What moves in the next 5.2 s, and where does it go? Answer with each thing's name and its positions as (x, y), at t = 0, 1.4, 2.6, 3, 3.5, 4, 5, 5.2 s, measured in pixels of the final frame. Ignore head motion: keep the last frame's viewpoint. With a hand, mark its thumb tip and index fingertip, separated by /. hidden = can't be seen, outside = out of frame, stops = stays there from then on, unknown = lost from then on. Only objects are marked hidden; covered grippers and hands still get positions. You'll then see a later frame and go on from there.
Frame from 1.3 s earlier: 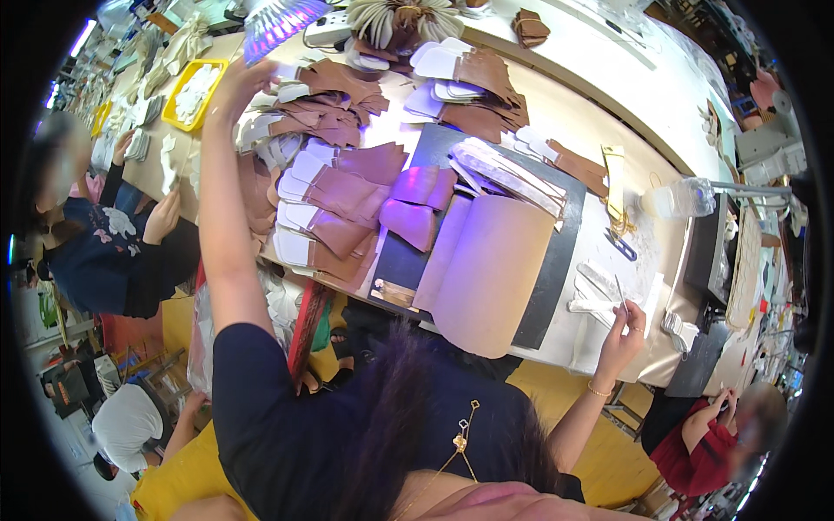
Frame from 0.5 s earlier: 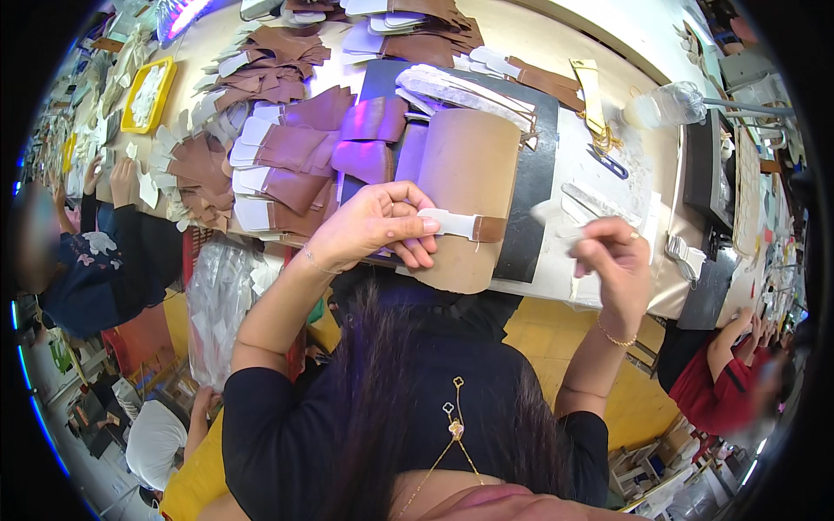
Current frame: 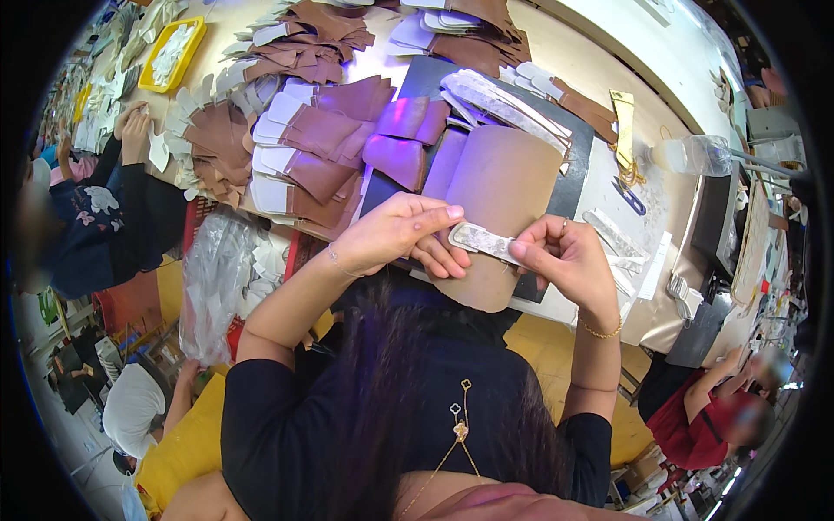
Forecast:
brown leather strip with white tab: (495, 245) (512, 230) (548, 231) (552, 229) (529, 234) (492, 242) (478, 243) (477, 243)
white reinforcement strip: (506, 249) (518, 230) (552, 234) (555, 231) (532, 236) (498, 243) (483, 248) (481, 247)
left hand: (455, 208)/(466, 236) (489, 228)/(484, 233) (263, 206)/(244, 201) (265, 205)/(246, 200) (270, 260)/(285, 251) (452, 221)/(445, 238) (443, 227)/(436, 238) (446, 228)/(439, 239)
right hand: (513, 245)/(520, 250) (534, 225)/(556, 238) (560, 232)/(578, 242) (563, 231)/(583, 238) (543, 236)/(562, 247) (509, 242)/(527, 252) (509, 256)/(523, 259) (508, 253)/(522, 258)

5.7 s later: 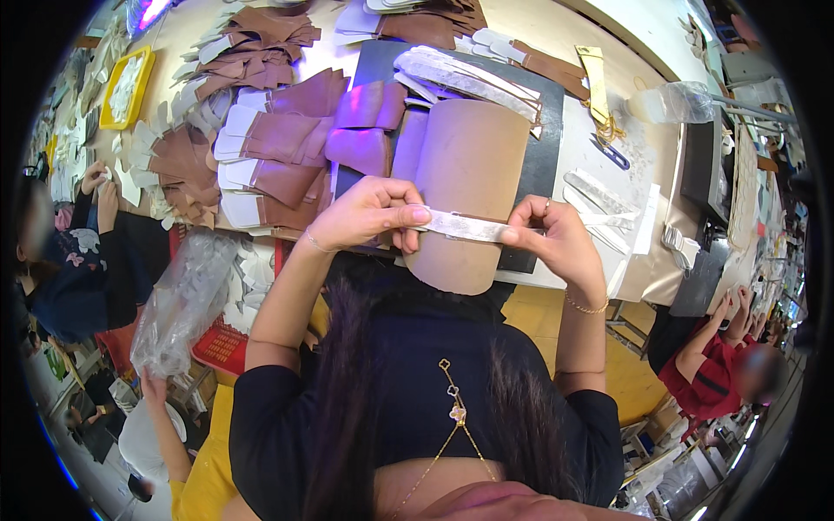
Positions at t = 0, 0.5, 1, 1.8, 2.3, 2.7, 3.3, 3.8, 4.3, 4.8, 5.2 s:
brown leather strip with white tab: (461, 224) (450, 227) (446, 223) (474, 197) (478, 205) (544, 212) (458, 59) hidden hidden hidden hidden
white reinforcement strip: (465, 228) (453, 229) (449, 225) (479, 196) (482, 205) (548, 213) (458, 57) hidden hidden hidden hidden
left hand: (424, 211)/(417, 222) (405, 208)/(401, 217) (410, 206)/(405, 215) (454, 197)/(450, 204) (442, 203)/(438, 212) (507, 193)/(497, 195) (411, 60)/(383, 44) (276, 150)/(274, 140) (197, 87)/(196, 86) (231, 8)/(226, 4) (241, 0)/outside
right hand: (499, 231)/(513, 234) (500, 226)/(508, 237) (496, 218)/(490, 229) (503, 260)/(503, 194) (533, 231)/(527, 196) (595, 228)/(590, 199) (594, 230)/(594, 214) (596, 226)/(599, 222) (597, 248)/(598, 240) (590, 279)/(594, 275) (586, 282)/(591, 278)

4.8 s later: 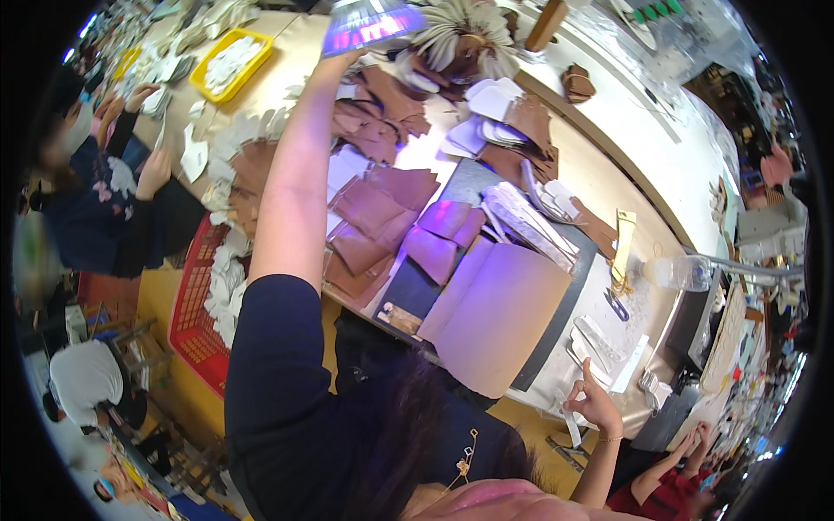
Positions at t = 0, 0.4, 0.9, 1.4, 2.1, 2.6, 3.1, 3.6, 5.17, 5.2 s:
brown leather strip with white tab: hidden hidden (495, 255) (493, 326) (491, 336) (497, 343) (497, 343) (498, 341) (475, 326) (469, 322)
white reinforcement strip: (571, 423) (570, 424) (570, 417) (598, 394) (524, 348) (503, 343) (501, 341) (503, 341) (474, 330) (469, 323)
left hand: (356, 52)/(352, 45) (367, 49)/(361, 41) (433, 244)/(437, 220) (465, 316)/(463, 305) (467, 295)/(468, 318) (478, 306)/(477, 329) (478, 329)/(477, 334) (476, 330)/(474, 331) (434, 313)/(430, 307) (432, 311)/(427, 303)
right hand: (568, 405)/(573, 402) (565, 406)/(570, 404) (568, 402)/(576, 399) (602, 391)/(609, 391) (537, 347)/(538, 351) (512, 339)/(520, 347) (511, 340)/(518, 345) (519, 347)/(528, 345) (510, 338)/(506, 340) (505, 335)/(500, 335)

